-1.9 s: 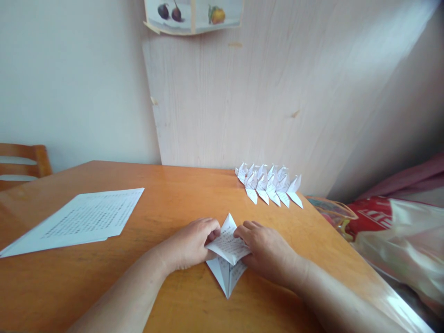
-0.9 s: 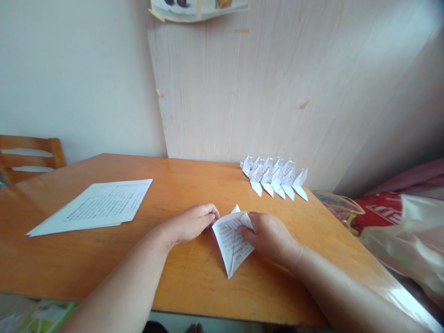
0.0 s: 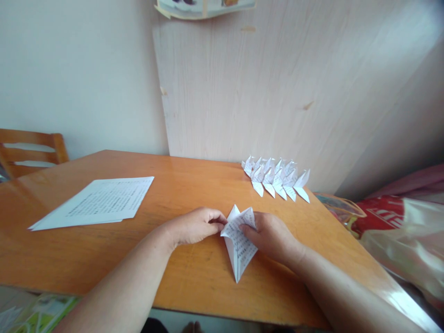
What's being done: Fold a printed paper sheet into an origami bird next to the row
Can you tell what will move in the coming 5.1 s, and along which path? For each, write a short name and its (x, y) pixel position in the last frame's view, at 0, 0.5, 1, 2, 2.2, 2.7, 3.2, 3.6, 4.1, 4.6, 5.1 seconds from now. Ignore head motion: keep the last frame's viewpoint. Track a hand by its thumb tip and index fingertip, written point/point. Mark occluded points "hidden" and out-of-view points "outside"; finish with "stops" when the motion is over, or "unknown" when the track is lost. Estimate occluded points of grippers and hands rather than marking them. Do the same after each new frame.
partly folded printed paper: (238, 242) (238, 242) (240, 242) (239, 238) (238, 239) (237, 237) (236, 231) (235, 231) (239, 229) (241, 231) (240, 227)
left hand: (229, 229)/(231, 231) (231, 227)/(228, 230) (229, 228)/(225, 231) (232, 229)/(224, 229) (230, 230)/(226, 223) (232, 228)/(227, 228) (239, 245)/(230, 226) (239, 246)/(231, 225) stops
right hand: (245, 226)/(248, 231) (244, 226)/(248, 232) (258, 218)/(256, 226) (254, 234)/(255, 243) (251, 232)/(256, 241) (252, 231)/(255, 232) (250, 220)/(255, 223) (242, 213)/(248, 191) (249, 210)/(251, 195) (248, 208)/(251, 192) (251, 192)/(249, 195)

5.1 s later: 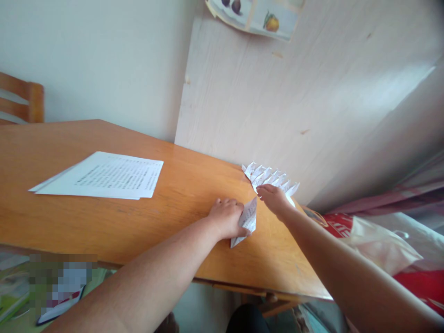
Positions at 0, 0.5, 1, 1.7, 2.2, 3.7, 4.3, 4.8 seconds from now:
left hand: (251, 236)/(241, 217) (251, 235)/(241, 217) (240, 223)/(240, 219) (236, 216)/(236, 221) (238, 215)/(236, 220) (238, 216)/(236, 220) (246, 218)/(239, 218) (246, 219)/(238, 218)
right hand: (259, 192)/(255, 194) (254, 214)/(246, 204) (255, 215)/(250, 211) (259, 230)/(257, 237) (269, 233)/(265, 223) (261, 222)/(261, 239) (253, 230)/(255, 240) (262, 233)/(263, 243)

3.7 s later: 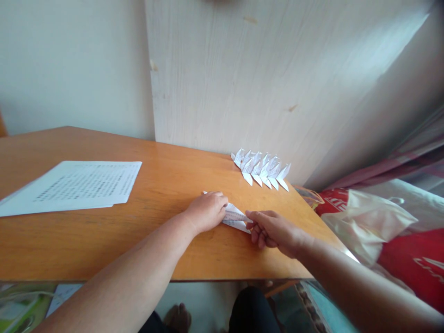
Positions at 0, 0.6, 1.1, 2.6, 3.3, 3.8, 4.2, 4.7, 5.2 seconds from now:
partly folded printed paper: (232, 216) (232, 216) (234, 215) (233, 215) (233, 215) (231, 215) (229, 218) (229, 216) (228, 207)
left hand: (224, 208)/(223, 212) (233, 210)/(226, 211) (232, 210)/(226, 210) (233, 215)/(226, 210) (234, 210)/(227, 211) (232, 196)/(230, 203) (238, 203)/(239, 203) (237, 202)/(236, 209) (236, 205)/(237, 203)
right hand: (247, 211)/(249, 229) (240, 220)/(243, 231) (249, 223)/(251, 233) (248, 230)/(250, 233) (254, 237)/(246, 222) (245, 214)/(240, 208) (241, 206)/(237, 204) (239, 206)/(239, 205) (242, 206)/(247, 218)

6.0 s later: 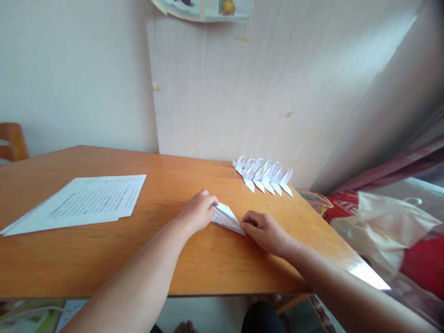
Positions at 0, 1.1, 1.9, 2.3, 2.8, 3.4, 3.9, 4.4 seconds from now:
partly folded printed paper: (223, 216) (230, 220) (232, 222) (232, 224) (230, 230) (229, 228) stops
left hand: (213, 208)/(218, 207) (225, 214)/(231, 213) (230, 221)/(232, 214) (227, 227)/(234, 201) (230, 226)/(235, 199) (224, 221)/(229, 213) (226, 220)/(231, 209) (220, 208)/(222, 209)
right hand: (244, 226)/(245, 231) (238, 221)/(235, 223) (243, 214)/(235, 213) (243, 215)/(234, 216) (235, 226)/(231, 230) (235, 225)/(229, 229) (232, 224)/(223, 228) (234, 223)/(225, 228)

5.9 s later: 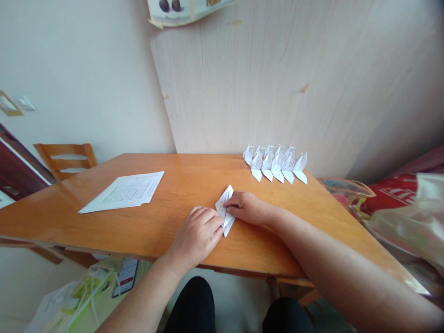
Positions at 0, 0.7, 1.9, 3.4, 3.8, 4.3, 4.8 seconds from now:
left hand: (222, 227)/(223, 229) (215, 216)/(223, 216) (225, 221)/(229, 213) (226, 225)/(229, 213) (227, 229)/(229, 215) (227, 225)/(229, 214) (230, 224)/(229, 213)
right hand: (230, 210)/(227, 215) (231, 213)/(228, 218) (235, 226)/(225, 230) (234, 226)/(233, 230) (237, 224)/(236, 229) (235, 236)/(236, 237) (237, 235)/(241, 237)

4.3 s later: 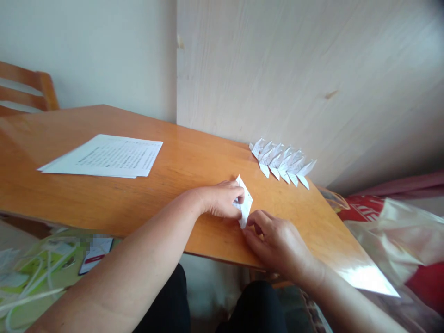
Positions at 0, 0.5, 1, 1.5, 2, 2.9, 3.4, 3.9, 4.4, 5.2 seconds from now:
partly folded printed paper: (244, 202) (245, 202) (247, 209) (245, 198) stops
left hand: (240, 217)/(242, 206) (244, 217)/(243, 206) (251, 217)/(263, 214) (255, 203)/(259, 200) (257, 201)/(259, 198) (254, 196)/(254, 195) (253, 192)/(252, 196) (253, 193)/(251, 197) (252, 194)/(252, 198) (252, 199)/(254, 198)
right hand: (252, 231)/(252, 232) (252, 229)/(255, 233) (265, 226)/(263, 226) (263, 210)/(261, 209) (262, 204)/(261, 207) (261, 201)/(260, 206) (258, 197)/(256, 204) stops

